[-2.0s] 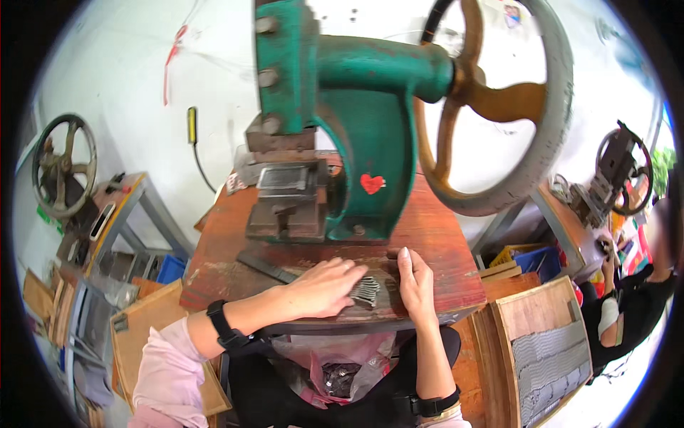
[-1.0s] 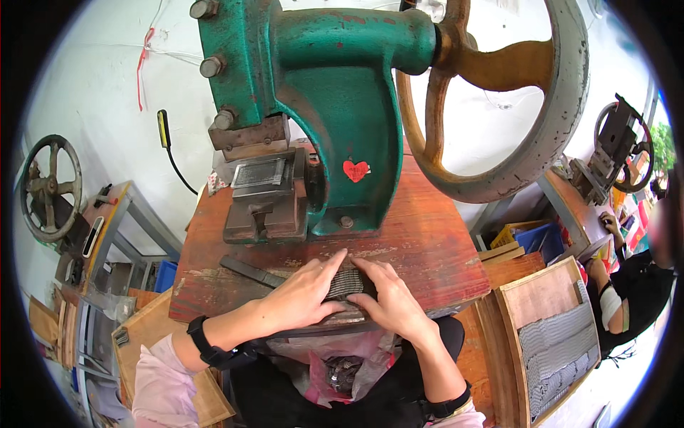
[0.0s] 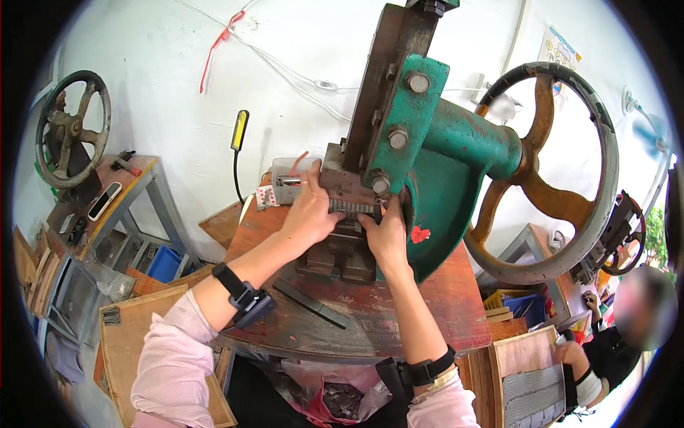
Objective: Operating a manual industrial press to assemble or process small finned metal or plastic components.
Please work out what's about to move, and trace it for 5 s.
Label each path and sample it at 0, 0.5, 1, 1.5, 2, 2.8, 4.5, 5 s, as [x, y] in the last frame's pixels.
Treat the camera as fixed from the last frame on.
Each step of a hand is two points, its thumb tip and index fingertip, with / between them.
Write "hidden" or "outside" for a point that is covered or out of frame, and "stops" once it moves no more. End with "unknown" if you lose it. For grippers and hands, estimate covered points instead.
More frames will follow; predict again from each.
bunch of ribbed metal strips: [351, 207] [347, 209] [347, 209] [347, 209] [347, 209] [347, 209] [360, 214] [359, 224]
long dark flat bar: [311, 304] [314, 308] [329, 218] [338, 220] [349, 220] [330, 220] [331, 289] [331, 289]
small dark block: [378, 212] [377, 221] [384, 301] [385, 308] hidden hidden hidden hidden
left hand: [338, 215]/[315, 162] [297, 306]/[300, 284] [316, 222]/[304, 203] [327, 220]/[314, 201] [329, 224]/[319, 201] [331, 220]/[310, 216] [350, 240]/[354, 219] [354, 235]/[356, 213]
right hand: [361, 220]/[392, 190] [369, 230]/[387, 208] [381, 300]/[386, 290] [380, 304]/[379, 298] [584, 134]/[603, 117] [598, 189]/[594, 200] unknown

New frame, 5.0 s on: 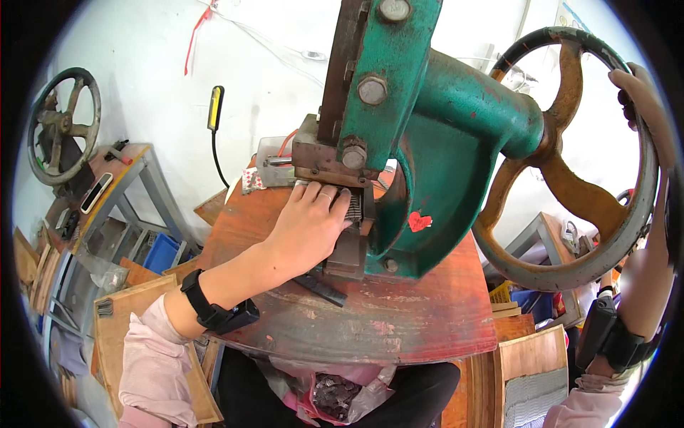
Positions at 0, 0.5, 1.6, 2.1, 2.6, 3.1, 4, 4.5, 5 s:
bunch of ribbed metal strips: [349, 208] [361, 327] [342, 336] [349, 334] [337, 400] [335, 390] hidden hidden hidden
bunch of ribbed metal strips: [105, 308] [105, 308] [105, 308] [105, 308] [105, 308] [105, 308] [114, 308] [120, 310] [182, 376]
left hand: [343, 221]/[346, 195] [356, 342]/[359, 308] [338, 352]/[336, 301] [342, 350]/[348, 325] [326, 384]/[345, 387] [329, 384]/[342, 391] [112, 322]/[107, 303] [119, 319]/[116, 303] [183, 390]/[167, 368]

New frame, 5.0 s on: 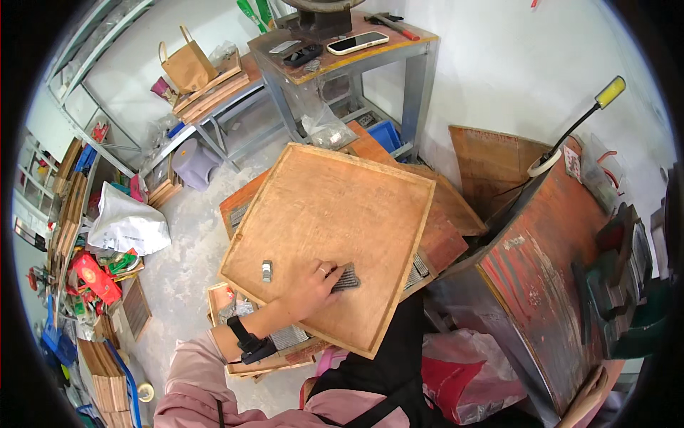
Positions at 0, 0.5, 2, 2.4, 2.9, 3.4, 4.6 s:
long dark flat bar: [582, 303] [582, 303] [582, 303] [582, 303] [582, 303] [582, 303] [626, 245]
bunch of ribbed metal strips: [344, 278] [334, 272] [338, 274] [337, 264] [562, 355] [619, 304] [635, 243]
short flat metal link piece: [267, 272] [265, 257] [297, 255] hidden hidden hidden hidden
left hand: [337, 295]/[341, 265] [273, 262]/[266, 253] [331, 287]/[339, 264] [337, 275]/[345, 257] [542, 349]/[578, 340] [603, 297]/[632, 244] [620, 235]/[619, 216]
right hand: [600, 366]/[603, 365] [597, 371]/[598, 366] [597, 377]/[597, 373] [590, 370]/[593, 366] [550, 372]/[588, 346] [612, 325]/[643, 308] [581, 366]/[590, 359]

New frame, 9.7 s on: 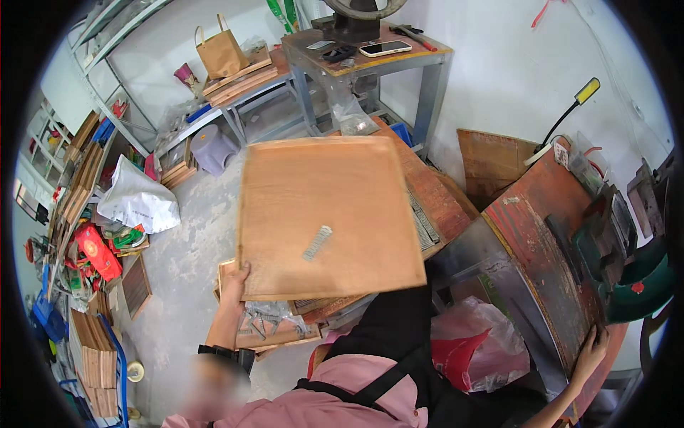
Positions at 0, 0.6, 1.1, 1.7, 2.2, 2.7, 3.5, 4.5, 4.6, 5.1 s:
short flat metal link piece: [316, 243] [204, 277] [212, 303] [218, 303] stops
shallow square wooden tray: [328, 218] [211, 284] [241, 303] [270, 301] stops
thin flexible metal strip: hidden hidden hidden hidden hidden hidden hidden [355, 241] [374, 247] [412, 267]
left hand: [246, 262]/[252, 263] [222, 327]/[228, 322] [263, 336]/[273, 337] [317, 302]/[322, 289] [317, 296]/[321, 283] [320, 299]/[322, 289] [308, 298]/[313, 292] [305, 299]/[307, 280] [305, 297]/[309, 278] [313, 296]/[320, 278]

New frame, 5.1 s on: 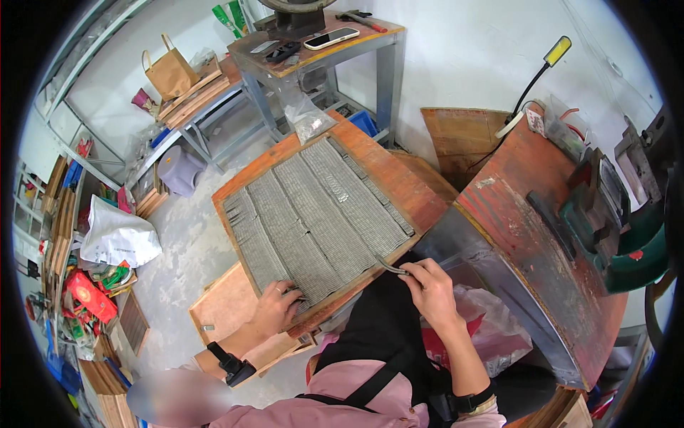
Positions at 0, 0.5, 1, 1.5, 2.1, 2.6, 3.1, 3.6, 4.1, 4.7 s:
thin flexible metal strip: [389, 266] [402, 281] [415, 294] [533, 297] hidden hidden hidden hidden hidden hidden
bunch of ribbed metal strips: [295, 294] [292, 296] [291, 293] [547, 248] [553, 275] [555, 275] [554, 276] [552, 276] [563, 278] [558, 288]
small bunch of ribbed metal strips: hidden hidden hidden hidden hidden [287, 295] [288, 294] [278, 282] [551, 292] [550, 290]
left hand: [296, 308]/[298, 289] [290, 299]/[290, 285] [292, 287]/[289, 278] [546, 257]/[547, 248] [518, 272]/[538, 248] [279, 301]/[279, 287] [280, 307]/[284, 292] [278, 291]/[275, 273] [528, 302]/[545, 287] [534, 298]/[558, 261]

